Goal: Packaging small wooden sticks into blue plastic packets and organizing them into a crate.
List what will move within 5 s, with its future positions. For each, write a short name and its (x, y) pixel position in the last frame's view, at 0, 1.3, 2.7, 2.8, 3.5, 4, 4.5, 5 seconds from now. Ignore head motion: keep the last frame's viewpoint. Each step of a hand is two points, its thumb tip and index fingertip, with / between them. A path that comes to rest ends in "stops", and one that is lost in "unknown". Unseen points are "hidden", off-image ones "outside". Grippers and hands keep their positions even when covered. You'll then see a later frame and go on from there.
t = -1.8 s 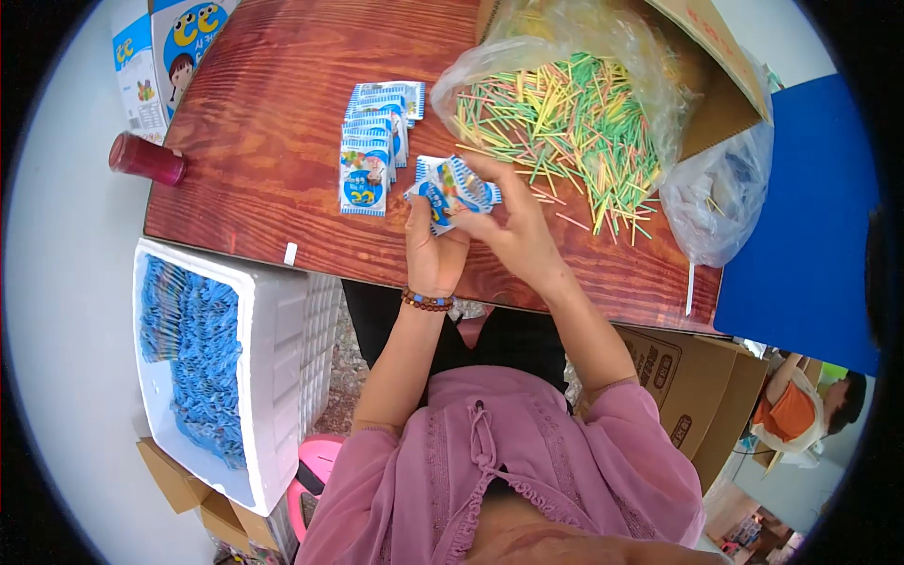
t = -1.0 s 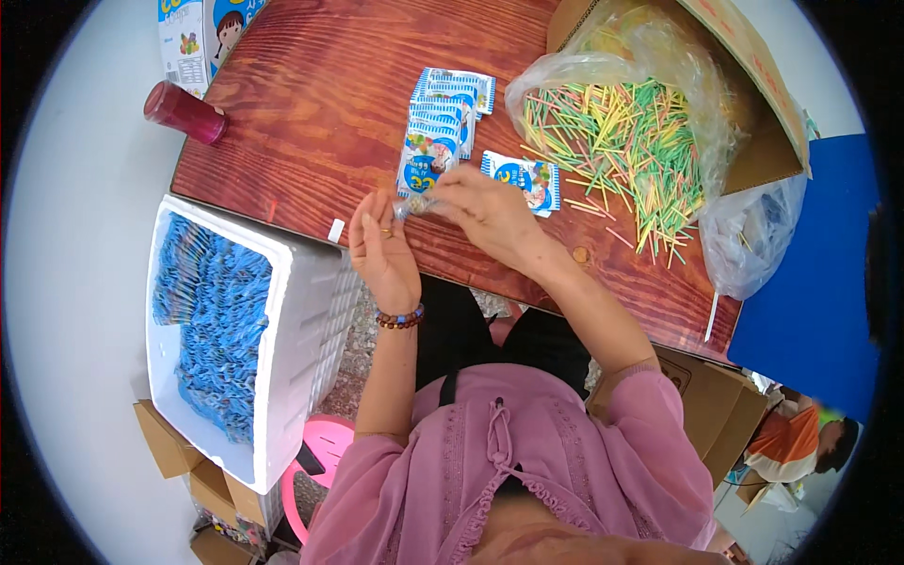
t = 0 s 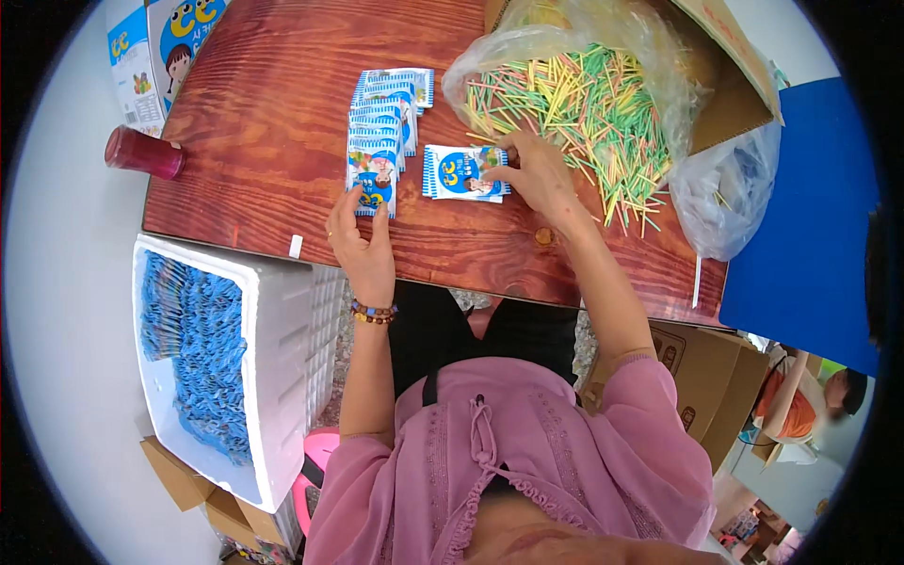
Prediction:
blue and white plastic packet: (468, 172) (500, 167) (537, 202) (544, 203) (524, 206) (479, 204) (489, 198) (499, 201)
left hand: (382, 209)/(360, 189) (457, 170)/(453, 167) (458, 189)/(473, 184) (465, 189)/(481, 182) (458, 198)/(478, 197) (429, 202)/(445, 199) (435, 202)/(448, 192) (440, 203)/(453, 193)
right hand: (487, 170)/(509, 159) (518, 162)/(518, 156) (525, 230)/(527, 204) (520, 246)/(519, 223) (586, 104)/(586, 106) (589, 98)/(598, 100) (591, 117)/(571, 100) (588, 115)/(583, 97)

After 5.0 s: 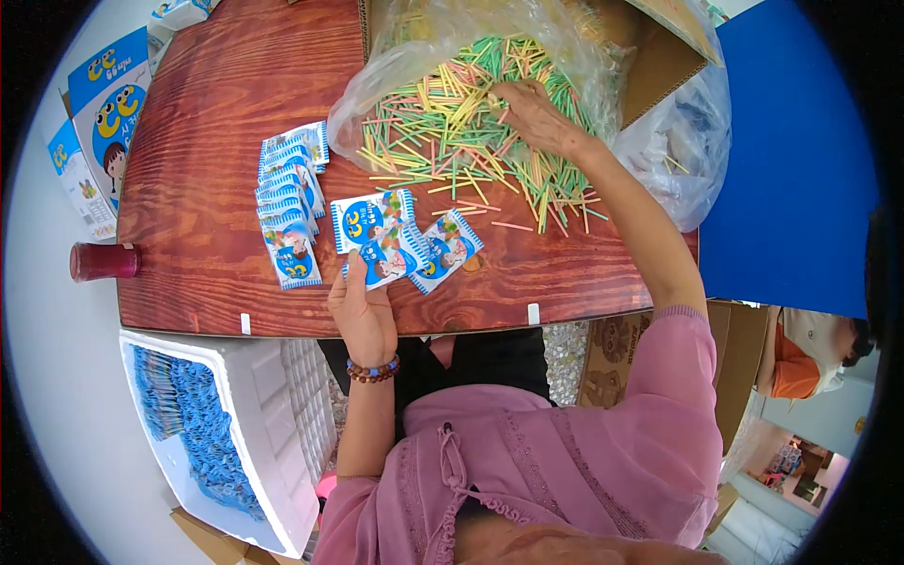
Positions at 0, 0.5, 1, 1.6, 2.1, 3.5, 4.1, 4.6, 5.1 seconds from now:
blue and white plastic packet: (387, 258) (384, 264) (384, 254) (404, 235) (394, 239) (362, 226) (334, 250) (304, 263) (293, 257)
bunch of colored sticks: hidden (519, 87) (498, 138) (500, 177) (471, 203) hidden hidden hidden hidden
left hand: (354, 260)/(365, 246) (352, 264)/(363, 250) (343, 262)/(363, 255) (368, 237)/(390, 229) (361, 246)/(383, 232) (337, 245)/(358, 218) (317, 271)/(323, 243) (275, 303)/(264, 292) (314, 280)/(292, 268)
right hand: (503, 115)/(493, 97) (509, 94)/(498, 93) (486, 142)/(479, 136) (505, 169)/(487, 158) (478, 193)/(461, 179) (390, 229)/(374, 214) (349, 255)/(348, 240) (306, 256)/(324, 255) (456, 219)/(458, 205)

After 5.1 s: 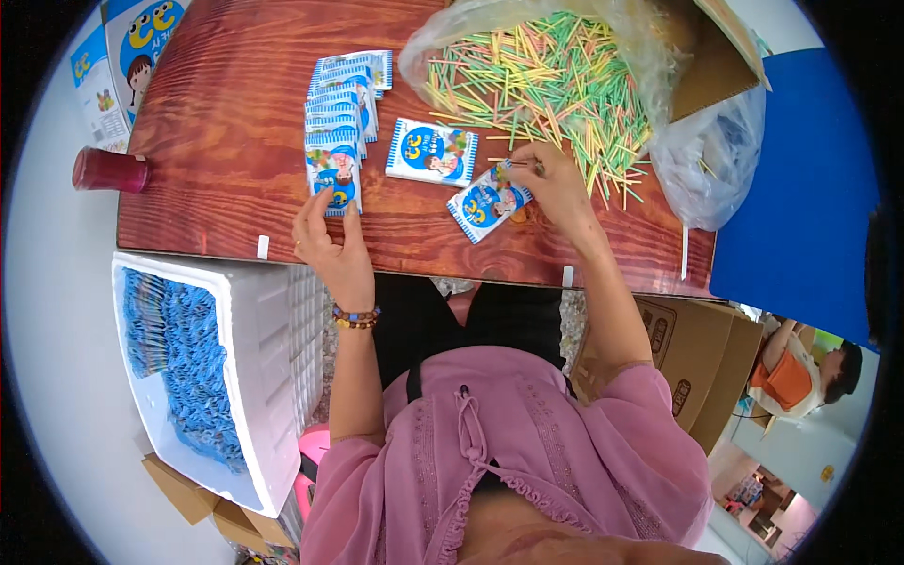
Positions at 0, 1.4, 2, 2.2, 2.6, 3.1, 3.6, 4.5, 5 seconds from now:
blue and white plastic packet: (490, 201) (477, 214) (477, 215) (466, 207) (460, 207) (461, 206) (464, 207) (460, 177) (462, 186)
bunch of colored sticks: hidden hidden hidden hidden hidden hidden (534, 55) (579, 122) (552, 156)
left hand: (352, 208)/(330, 191) (432, 200)/(446, 192) (436, 196)/(452, 199) (421, 194)/(442, 188) (423, 195)/(442, 194) (422, 195)/(443, 193) (425, 195)/(443, 189) (416, 178)/(439, 170) (423, 180)/(451, 168)
right hand: (510, 169)/(511, 157) (506, 206)/(506, 210) (501, 243)/(493, 232) (547, 97)/(542, 93) (525, 82)/(526, 61) (536, 76)/(530, 62) (543, 70)/(539, 54) (575, 113)/(559, 106) (543, 145)/(531, 141)

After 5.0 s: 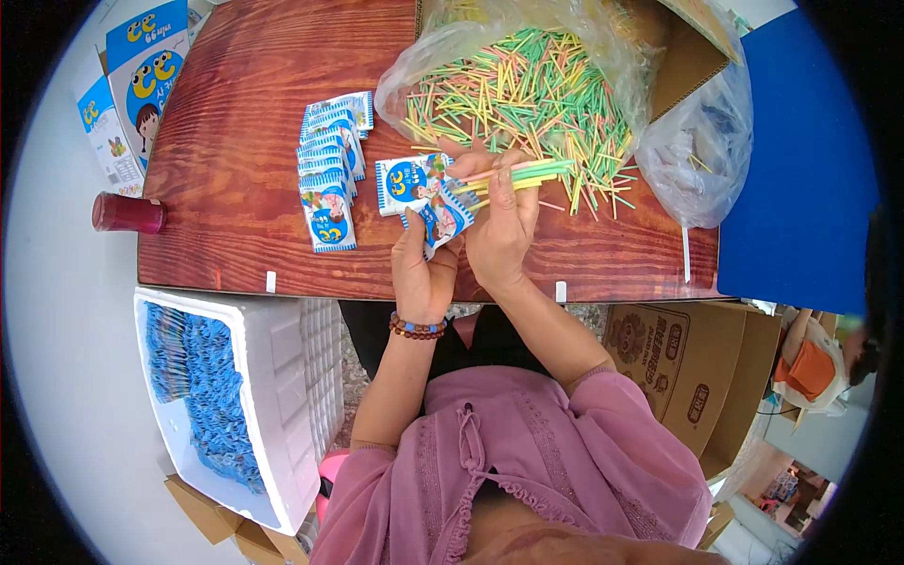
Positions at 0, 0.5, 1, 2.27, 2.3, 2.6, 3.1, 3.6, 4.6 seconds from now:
blue and white plastic packet: (441, 215) (438, 213) (425, 201) (334, 225) stops
blue and white plastic packet: (411, 182) (411, 182) (411, 182) (411, 182) (411, 182) (411, 182) (418, 168) (420, 224) (437, 229)
left hand: (406, 212)/(433, 198) (403, 209)/(423, 190) (387, 209)/(412, 181) (338, 241)/(308, 225) (342, 240)/(305, 222) (341, 238)/(303, 222) (339, 240)/(311, 225) (411, 217)/(410, 206) (410, 217)/(424, 209)
right hand: (503, 168)/(494, 165) (480, 180)/(465, 174) (478, 187)/(458, 140) (338, 207)/(349, 204) (337, 206)/(348, 202) (433, 160)/(446, 140) (445, 158)/(450, 151) (449, 213)/(449, 214) (473, 254)/(464, 240)

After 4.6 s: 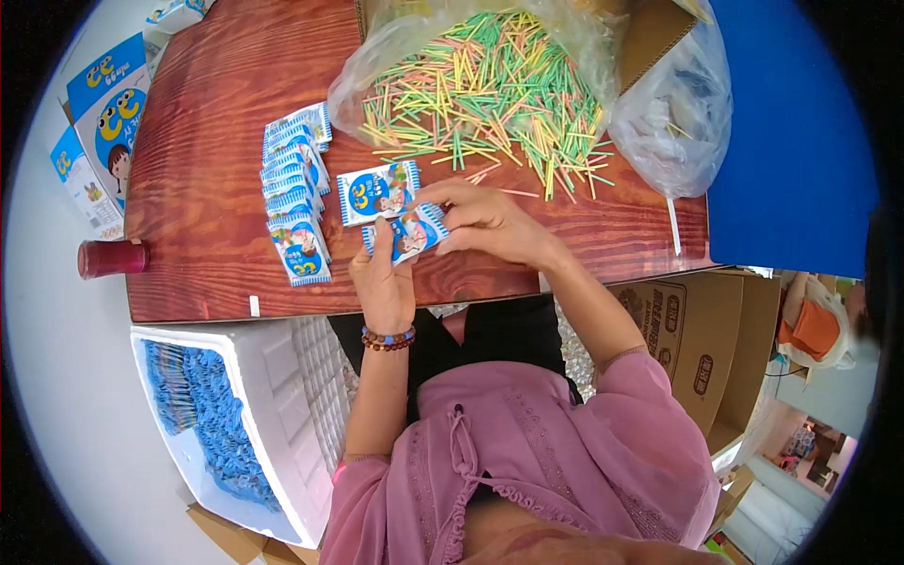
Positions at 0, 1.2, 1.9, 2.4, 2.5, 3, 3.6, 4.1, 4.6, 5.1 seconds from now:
blue and white plastic packet: (407, 233) (410, 249) (409, 247) (410, 248) (409, 246) (401, 239) (404, 196) (402, 210) (400, 204) (390, 213)
bunch of colored sticks: hidden hidden (440, 64) (454, 114) (451, 115) (456, 114) (471, 156) (454, 178) hidden hidden
left hand: (380, 224)/(393, 213) (390, 237)/(399, 234) (392, 237)/(399, 227) (388, 238)/(395, 228) (387, 236)/(394, 226) (374, 230)/(387, 222) (376, 199)/(392, 191) (375, 205)/(390, 192) (374, 205)/(387, 190) (363, 216)/(379, 199)
right hand: (446, 255)/(436, 242) (439, 81)/(434, 69) (446, 76)/(444, 62) (439, 113)/(435, 106) (439, 112)/(435, 108) (445, 103)/(445, 99) (494, 137)/(476, 131) (467, 163)/(456, 163) (468, 146)/(441, 140) (449, 62)/(467, 62)

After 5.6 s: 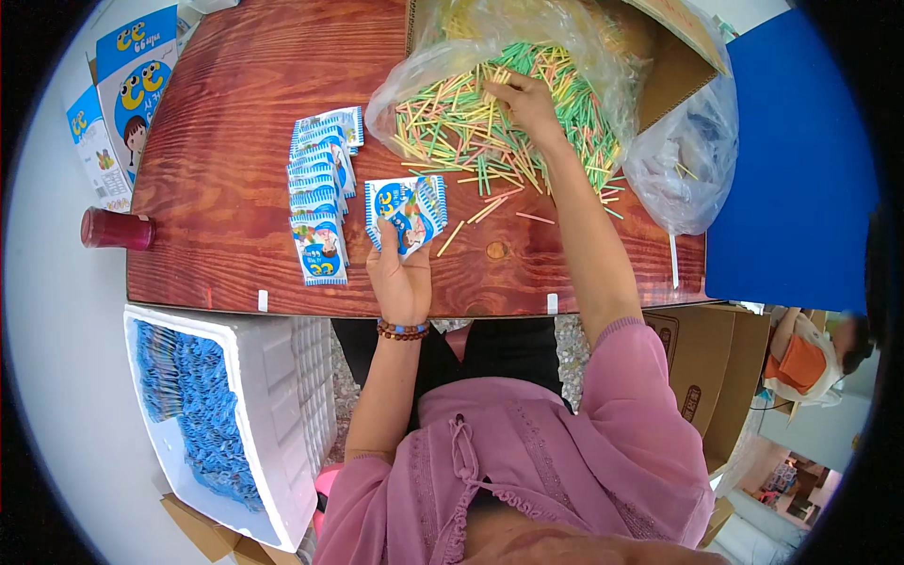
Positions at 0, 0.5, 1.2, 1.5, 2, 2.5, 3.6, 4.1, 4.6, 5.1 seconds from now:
blue and white plastic packet: (415, 225) (419, 217) (414, 224) (413, 219) (402, 210) (415, 253) (367, 257) (318, 265) (324, 263) (316, 266)
bunch of mostly yellow sticks: (497, 81) (480, 161) (453, 177) (447, 183) (432, 185) hidden hidden hidden hidden hidden
left hand: (379, 224)/(396, 210) (388, 217)/(406, 203) (382, 220)/(403, 201) (378, 218)/(399, 197) (375, 216)/(396, 194) (348, 255)/(328, 227) (368, 262)/(360, 247) (329, 276)/(288, 263) (326, 273)/(283, 262) (382, 230)/(348, 205)
right hand: (487, 87)/(492, 95) (472, 159)/(464, 156) (443, 180)/(437, 174) (436, 193)/(428, 188) (434, 196)/(426, 181) (436, 239)/(429, 230) (389, 240)/(387, 241) (354, 238)/(363, 229) (429, 180)/(439, 176) (432, 180)/(431, 179)

